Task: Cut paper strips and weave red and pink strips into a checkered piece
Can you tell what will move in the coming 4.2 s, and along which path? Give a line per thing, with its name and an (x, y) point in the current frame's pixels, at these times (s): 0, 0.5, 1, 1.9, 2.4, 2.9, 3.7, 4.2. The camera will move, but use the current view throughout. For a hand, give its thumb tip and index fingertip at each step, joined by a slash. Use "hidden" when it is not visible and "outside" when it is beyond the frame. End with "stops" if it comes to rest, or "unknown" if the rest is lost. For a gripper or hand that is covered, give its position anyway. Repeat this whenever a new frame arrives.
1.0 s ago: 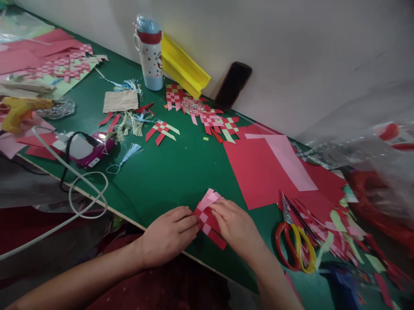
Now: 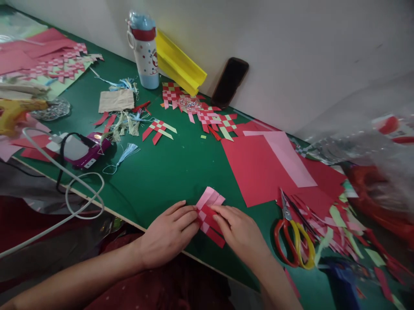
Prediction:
left hand: (194, 230)/(200, 226) (199, 228)/(200, 224) (200, 229)/(201, 222) (199, 212)/(210, 210) (206, 213)/(213, 213) (203, 210)/(207, 214) (203, 211)/(210, 210) (205, 210)/(211, 211)
right hand: (217, 214)/(209, 208) (220, 218)/(212, 208) (226, 223)/(220, 215) (227, 224)/(224, 223) (225, 222)/(222, 216) (222, 203)/(221, 200) (225, 232)/(216, 233) (226, 230)/(218, 226)

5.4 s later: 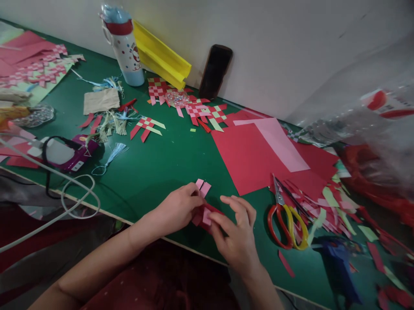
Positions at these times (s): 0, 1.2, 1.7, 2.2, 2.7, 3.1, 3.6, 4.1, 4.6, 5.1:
red and pink woven paper piece: (204, 208) (206, 205) (205, 204) (196, 202) (194, 199) (195, 201) (189, 225) (195, 234) (203, 211) (204, 205)
left hand: (195, 205)/(205, 206) (195, 216)/(206, 203) (197, 217)/(206, 206) (183, 212)/(189, 209) (184, 211)/(189, 207) (182, 210)/(190, 204) (173, 260)/(186, 229) (184, 237)/(189, 236) (198, 208)/(198, 210) (200, 205)/(202, 201)
right hand: (215, 217)/(210, 215) (213, 220)/(212, 213) (211, 220)/(209, 213) (208, 214)/(204, 206) (202, 207)/(197, 200) (205, 215)/(202, 202) (194, 255)/(192, 230) (212, 247)/(199, 239) (217, 212)/(209, 205) (212, 208)/(209, 193)

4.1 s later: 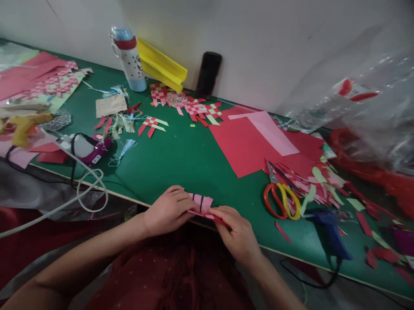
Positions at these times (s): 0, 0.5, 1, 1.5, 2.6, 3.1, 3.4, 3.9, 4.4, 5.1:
red and pink woven paper piece: (202, 208) (207, 187) (207, 183) (205, 183) (213, 163) (203, 181) stops
left hand: (192, 211)/(196, 211) (203, 184)/(203, 188) (204, 181)/(206, 181) (203, 190)/(200, 174) (195, 173)/(191, 150) (185, 192)/(193, 184) (195, 205)/(203, 194) (201, 197)/(207, 194) (201, 193)/(208, 191) (200, 195)/(205, 192)
right hand: (217, 217)/(206, 211) (219, 184)/(212, 183) (214, 183)/(211, 174) (211, 182)/(210, 175) (220, 164)/(222, 157) (226, 196)/(208, 188) (224, 197)/(214, 186) (217, 200)/(209, 193) (215, 184)/(207, 178) (216, 180)/(206, 175)

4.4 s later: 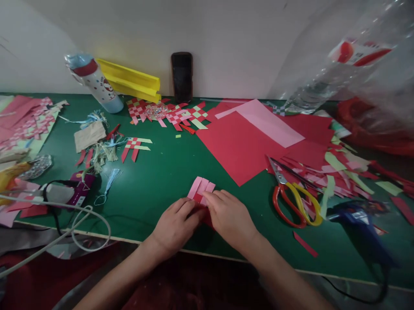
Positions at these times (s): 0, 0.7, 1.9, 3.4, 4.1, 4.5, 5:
red and pink woven paper piece: (201, 196) (200, 198) (206, 205) (201, 200) (198, 200) (200, 202) (205, 208)
left hand: (197, 217)/(205, 211) (197, 218)/(203, 212) (198, 215)/(208, 199) (202, 255)/(204, 216) (203, 258)/(204, 217) (204, 257)/(204, 217) (195, 216)/(201, 202)
right hand: (212, 202)/(203, 196) (212, 198)/(200, 192) (220, 205)/(213, 205) (211, 225)/(202, 216) (197, 201)/(194, 175) (195, 179)/(193, 162) (191, 181)/(191, 164)

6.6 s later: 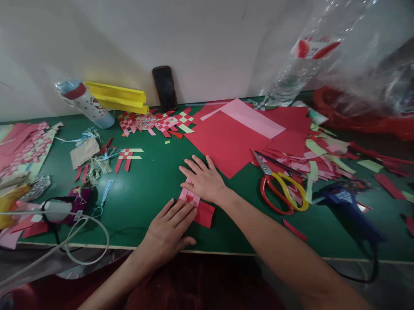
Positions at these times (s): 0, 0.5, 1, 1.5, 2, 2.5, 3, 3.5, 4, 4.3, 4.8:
red and pink woven paper piece: (196, 205) (194, 203) (192, 198) (193, 198) (191, 200) (187, 193) (188, 203) (190, 203) (192, 202) stops
left hand: (196, 240)/(197, 212) (198, 245)/(200, 213) (198, 246)/(199, 213) (192, 248)/(195, 213) (191, 254)/(190, 218) (190, 252)/(190, 218) (190, 254)/(189, 217) (192, 248)/(189, 217) (191, 247)/(189, 217) (193, 246)/(191, 217) (196, 241)/(196, 213)

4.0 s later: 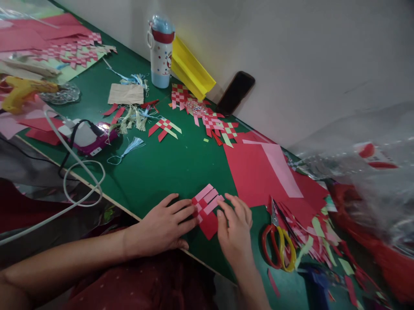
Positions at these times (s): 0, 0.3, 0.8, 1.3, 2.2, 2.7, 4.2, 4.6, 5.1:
blue hot glue gun: (318, 281) (318, 281) (318, 281) (318, 281) outside outside (258, 230) (261, 235) (261, 235)
left hand: (188, 248)/(199, 221) (189, 247)/(200, 221) (195, 245)/(206, 220) (184, 238)/(202, 222) (182, 235)/(200, 222) (182, 235)/(200, 223) (190, 250)/(207, 220) (193, 253)/(206, 219) (194, 250)/(208, 219)
right hand: (222, 212)/(215, 202) (219, 234)/(212, 223) (219, 237)/(209, 226) (323, 292)/(326, 277) outside outside (271, 263)/(264, 240) (216, 231)/(206, 212) (215, 214)/(209, 199)

